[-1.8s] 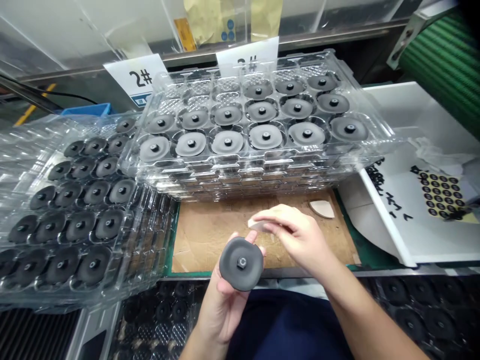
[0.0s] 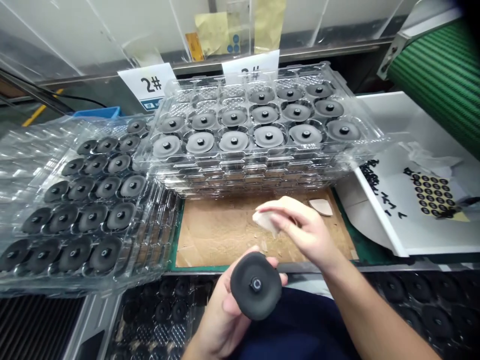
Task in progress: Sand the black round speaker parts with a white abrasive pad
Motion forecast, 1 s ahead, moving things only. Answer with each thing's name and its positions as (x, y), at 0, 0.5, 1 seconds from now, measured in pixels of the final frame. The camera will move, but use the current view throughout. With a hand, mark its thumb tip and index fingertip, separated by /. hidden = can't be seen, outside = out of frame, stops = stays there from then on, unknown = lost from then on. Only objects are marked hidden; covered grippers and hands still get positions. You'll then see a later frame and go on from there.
black round speaker part: (256, 286) (249, 276) (252, 281)
white wedge-shaped abrasive pad: (266, 221) (273, 233) (273, 233)
left hand: (234, 300)/(258, 252) (220, 265)/(256, 248) (261, 306)/(211, 271)
right hand: (269, 223)/(254, 224) (287, 252)/(275, 248) (280, 263)/(269, 255)

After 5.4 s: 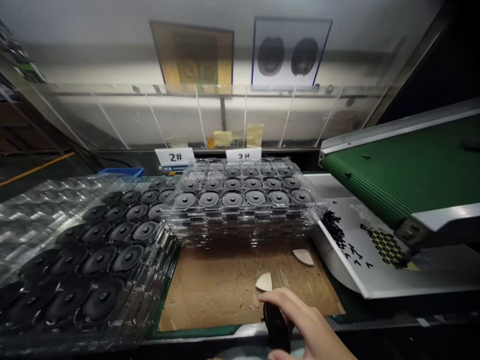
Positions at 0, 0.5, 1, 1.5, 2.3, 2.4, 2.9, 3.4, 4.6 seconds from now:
black round speaker part: (276, 327) (256, 283) (244, 257) (254, 256) (254, 261) (252, 259) (240, 265) (219, 268) (210, 276)
white wedge-shaped abrasive pad: (264, 283) (264, 283) (267, 283) (276, 256) (263, 283) (272, 277) (252, 289) (263, 294) (225, 286)
right hand: outside/(253, 302) (284, 298)/(262, 293) (268, 280)/(265, 269) (269, 252)/(264, 241) (263, 268)/(252, 260) (268, 269)/(258, 264) (254, 273)/(244, 268) (256, 298)/(254, 285) (224, 277)/(218, 277)

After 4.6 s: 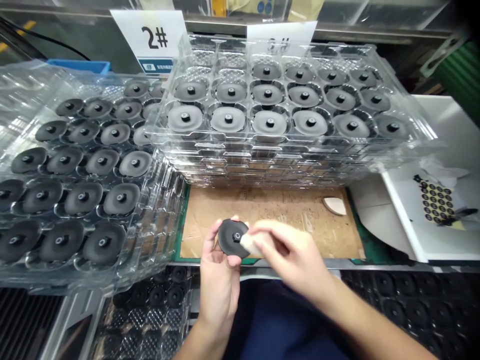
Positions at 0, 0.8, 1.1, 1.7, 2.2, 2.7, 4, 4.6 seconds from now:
black round speaker part: (235, 238) (287, 231) (299, 234) (300, 237) (293, 239) (287, 248) hidden (313, 242)
white wedge-shaped abrasive pad: (253, 244) (317, 225) (309, 238) (312, 217) (316, 222) (312, 268) hidden (303, 249)
left hand: (242, 250)/(219, 224) (296, 248)/(268, 215) (305, 250)/(278, 216) (307, 251)/(281, 217) (295, 252)/(284, 222) (289, 267)/(278, 220) unknown
right hand: (258, 243)/(248, 242) (322, 229)/(315, 220) (324, 231)/(315, 227) (315, 217)/(304, 216) (314, 226)/(301, 218) (308, 251)/(295, 256) (353, 239)/(325, 244) (304, 248)/(296, 243)

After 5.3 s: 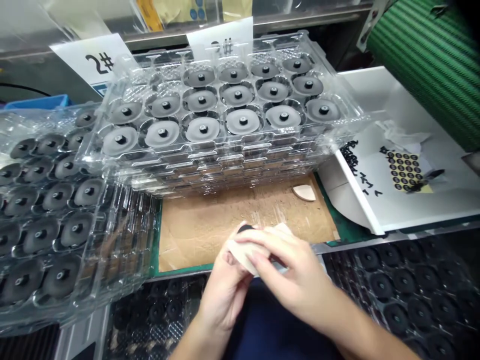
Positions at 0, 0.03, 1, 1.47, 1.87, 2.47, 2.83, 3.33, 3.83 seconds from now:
black round speaker part: (247, 238) (244, 244) (251, 255) (253, 221) (248, 229) (243, 303) (234, 301) (249, 293) (244, 267)
white wedge-shaped abrasive pad: (245, 255) (252, 263) (265, 224) (268, 215) (248, 228) (270, 252) (279, 262) (264, 253) (240, 238)
left hand: (251, 249)/(245, 221) (253, 250)/(245, 222) (244, 244)/(254, 225) (243, 224)/(250, 208) (254, 233)/(253, 215) (252, 278)/(258, 260) (216, 322)/(247, 263) (252, 294)/(257, 254) (241, 293)/(240, 237)
right hand: (252, 252)/(234, 244) (247, 257)/(229, 252) (254, 224)/(231, 235) (271, 215)/(263, 214) (249, 230)/(232, 225) (244, 280)/(221, 295) (281, 255)/(275, 248) (253, 270)/(230, 270) (260, 241)/(237, 246)

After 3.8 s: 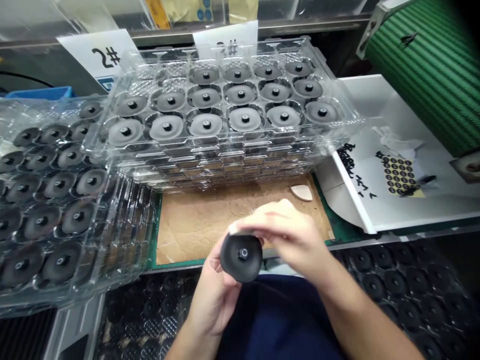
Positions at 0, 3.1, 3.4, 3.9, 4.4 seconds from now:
black round speaker part: (241, 256) hidden (216, 256) (230, 249) (245, 246)
white wedge-shaped abrasive pad: (239, 229) hidden hidden (238, 275) (226, 261)
right hand: (258, 232)/(236, 236) (202, 270)/(187, 277) (252, 241)/(245, 240) (238, 266)/(217, 265) (253, 280)/(230, 274)

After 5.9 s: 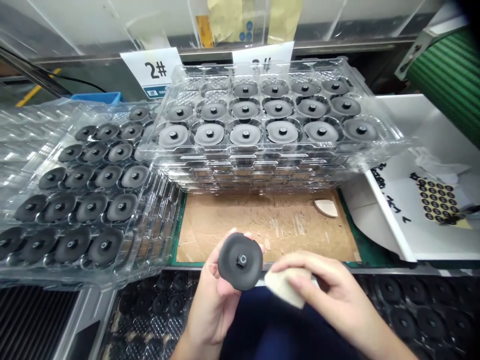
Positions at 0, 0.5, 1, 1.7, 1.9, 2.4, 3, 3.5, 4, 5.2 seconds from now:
black round speaker part: (241, 261) (263, 253) (269, 257) (263, 264) (261, 266) (233, 244) (227, 253) (251, 261) hidden (307, 281)
white wedge-shaped abrasive pad: (287, 285) (306, 250) (274, 271) (277, 233) (278, 228) (273, 241) (213, 273) (267, 264) hidden (308, 237)
left hand: (228, 286)/(235, 234) (260, 272)/(256, 231) (273, 271)/(272, 237) unknown
right hand: (285, 276)/(271, 277) (297, 250)/(284, 238) (291, 275)/(268, 270) (280, 260)/(255, 267) (280, 222)/(268, 216) (275, 240)/(272, 240) (229, 268)/(212, 264) (274, 269)/(257, 266) (289, 274)/(271, 287) (336, 281)/(324, 267)

